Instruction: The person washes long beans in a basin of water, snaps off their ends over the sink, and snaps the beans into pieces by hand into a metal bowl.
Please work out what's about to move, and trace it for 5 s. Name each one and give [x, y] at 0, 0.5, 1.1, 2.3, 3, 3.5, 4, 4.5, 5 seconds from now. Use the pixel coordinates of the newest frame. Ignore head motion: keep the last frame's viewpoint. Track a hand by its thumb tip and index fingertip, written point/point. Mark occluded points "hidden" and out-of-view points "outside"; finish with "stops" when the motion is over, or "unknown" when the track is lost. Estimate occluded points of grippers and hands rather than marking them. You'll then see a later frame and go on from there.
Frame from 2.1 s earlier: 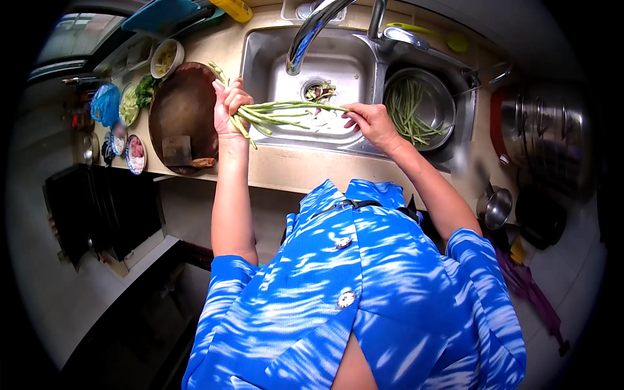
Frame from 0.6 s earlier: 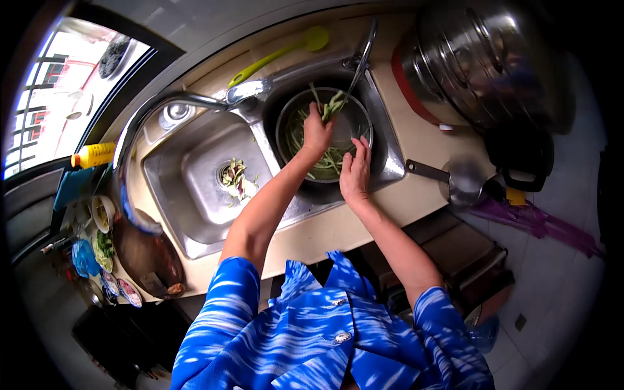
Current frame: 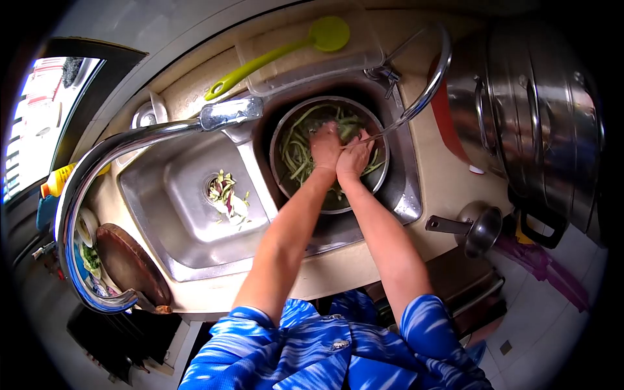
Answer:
pile of long beans: [322, 146] [320, 145] [327, 144] [327, 147] [313, 157] [315, 151] [328, 149] [331, 142] [343, 156]
left hand: [338, 128]/[332, 128] [333, 127]/[329, 121] [360, 135]/[355, 128] [306, 139]/[310, 136] [291, 166]/[299, 164] [320, 155]/[306, 162] [331, 160]/[319, 154] [350, 162]/[308, 135] [353, 172]/[324, 146]
right hand: [356, 137]/[361, 129] [354, 159]/[362, 148] [339, 154]/[355, 123] [330, 151]/[348, 134] [318, 159]/[334, 123] [319, 167]/[323, 152] [349, 173]/[375, 162] [345, 163]/[347, 157] [370, 193]/[388, 180]

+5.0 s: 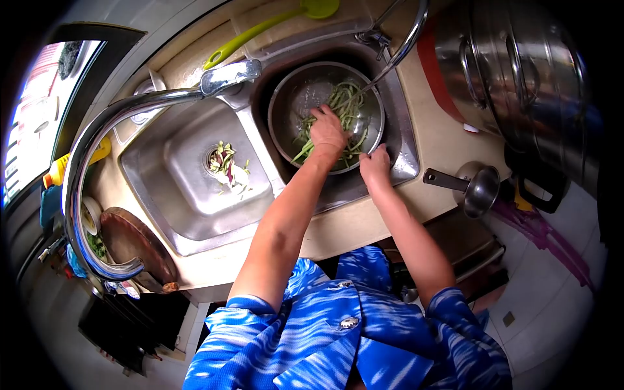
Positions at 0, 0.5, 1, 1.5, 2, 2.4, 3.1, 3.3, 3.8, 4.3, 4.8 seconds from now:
round metal basin: [326, 117] [332, 120] [366, 154] [352, 181] [338, 171] [335, 128] [328, 128] stops
pile of long beans: [339, 119] [350, 123] [353, 182] [351, 195] [371, 155] [349, 133] [332, 134] [334, 134] [335, 143] [336, 142] [334, 152]
left hand: [350, 133]/[320, 110] [352, 129]/[337, 110] [392, 147]/[392, 136] [398, 161]/[397, 148] [394, 163]/[386, 146] [360, 137]/[339, 119] [348, 97]/[351, 99] [349, 105]/[352, 105] [333, 106]/[337, 106] [351, 123]/[357, 116] [361, 131]/[360, 117]
right hand: [368, 152]/[384, 140] [368, 138]/[366, 147] [362, 149]/[367, 152] [352, 173]/[363, 171] [384, 172]/[389, 173] [386, 148]/[381, 147] [347, 134]/[342, 118] [361, 116]/[355, 93] [357, 99]/[354, 118] [346, 98]/[348, 83] [338, 108]/[342, 100]

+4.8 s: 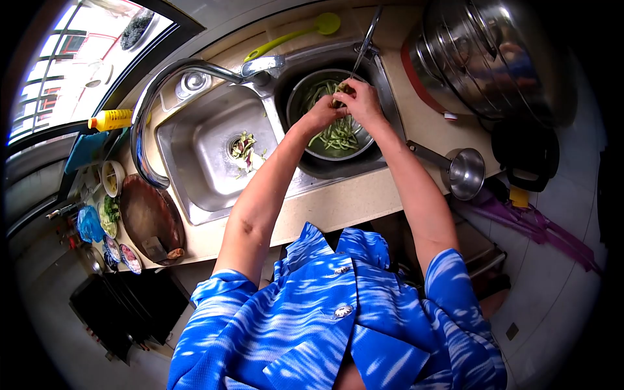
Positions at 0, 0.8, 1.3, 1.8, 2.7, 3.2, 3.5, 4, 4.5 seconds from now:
bunch of long beans: hidden hidden hidden hidden [354, 98] [346, 81] [348, 93] [358, 110] [340, 96]
left hand: [355, 109]/[355, 102] [315, 81]/[332, 82] [318, 75]/[334, 72] [321, 87]/[339, 91] [324, 84]/[331, 75] [335, 62]/[352, 55] [317, 76]/[330, 79] [330, 111]/[324, 108] [328, 110]/[328, 104]
right hand: [338, 94]/[341, 89] [354, 96]/[357, 95] [355, 107]/[355, 111] [364, 90]/[359, 91] [362, 90]/[363, 87] [338, 77]/[343, 74] [349, 82]/[353, 78] [360, 105]/[367, 104] [341, 83]/[347, 83]

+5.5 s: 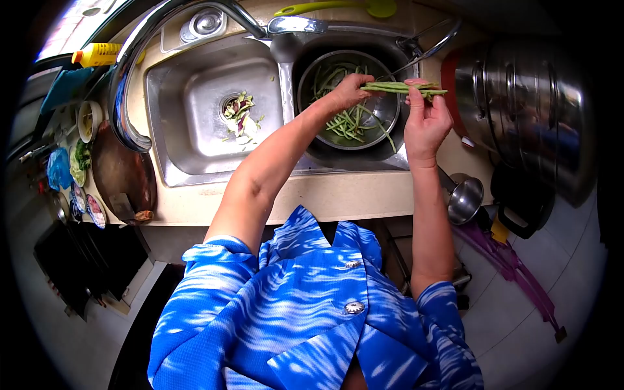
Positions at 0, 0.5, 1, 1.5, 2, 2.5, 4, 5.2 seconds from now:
bunch of long beans: [398, 89] [417, 95] [390, 82] [374, 64] [343, 92] [210, 136] [110, 168] [112, 158]
left hand: [381, 96]/[375, 93] [345, 108]/[337, 90] [382, 101]/[383, 93] [390, 65]/[381, 73] [369, 113]/[347, 102] [188, 171]/[178, 166] [119, 170]/[102, 162] [340, 103]/[344, 101]
right hand: [414, 86]/[414, 84] [441, 94]/[441, 91] [411, 78]/[409, 77] [387, 68]/[381, 64] [377, 84]/[369, 83] [245, 126]/[239, 125] [263, 152]/[258, 158] [352, 102]/[347, 102]

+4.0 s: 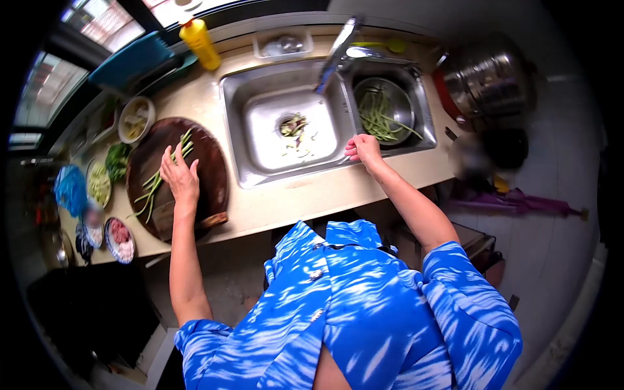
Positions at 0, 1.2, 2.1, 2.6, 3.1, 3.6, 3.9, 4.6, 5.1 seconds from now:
bunch of long beans: [164, 174] [151, 179] stops
bunch of long beans: hidden hidden [369, 99] [379, 103] [372, 99] [378, 99] [377, 100] [372, 89] [390, 74]
left hand: [195, 161]/[180, 144] [390, 105]/[390, 106] [374, 97]/[373, 97] [384, 103]/[385, 99] [376, 97]/[378, 98] [380, 99]/[383, 105] [381, 101]/[381, 108] [375, 85]/[378, 89] [391, 68]/[395, 70]
right hand: [355, 136]/[349, 144] [388, 110]/[383, 112] [380, 109]/[379, 111] [384, 107]/[385, 105] [373, 102]/[374, 104] [386, 97]/[382, 93] [385, 98]/[385, 98] [381, 104]/[384, 109] [379, 110]/[381, 109]

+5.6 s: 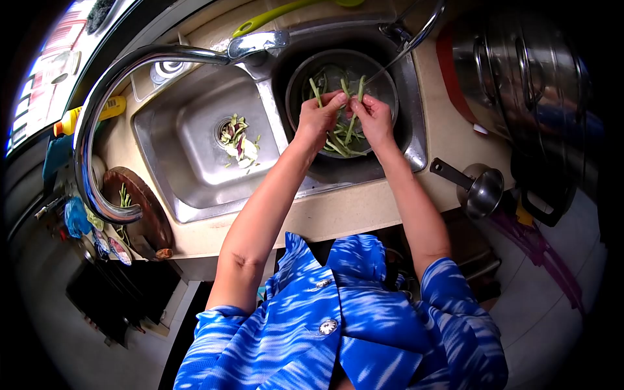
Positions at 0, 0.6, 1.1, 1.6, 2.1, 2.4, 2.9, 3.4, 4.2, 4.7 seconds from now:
bunch of long beans: [333, 102] [329, 106] [337, 124] [317, 108] [313, 96] [303, 99] [308, 100] [303, 97] [271, 123] [275, 129]
left hand: [342, 97]/[345, 98] [342, 101]/[347, 95] [353, 147]/[358, 139] [318, 87]/[330, 94] [331, 79]/[342, 81] [312, 84]/[322, 94] [328, 98]/[323, 111] [323, 77]/[330, 88] [205, 96]/[224, 101] [204, 103]/[221, 104]
right hand: [351, 101]/[347, 101] [352, 118]/[350, 109] [353, 94]/[340, 101] [359, 102]/[349, 95] [351, 126]/[346, 112] [341, 122]/[338, 105] [341, 104]/[334, 100] [362, 79]/[350, 90] [335, 103]/[322, 126] [344, 100]/[323, 125]

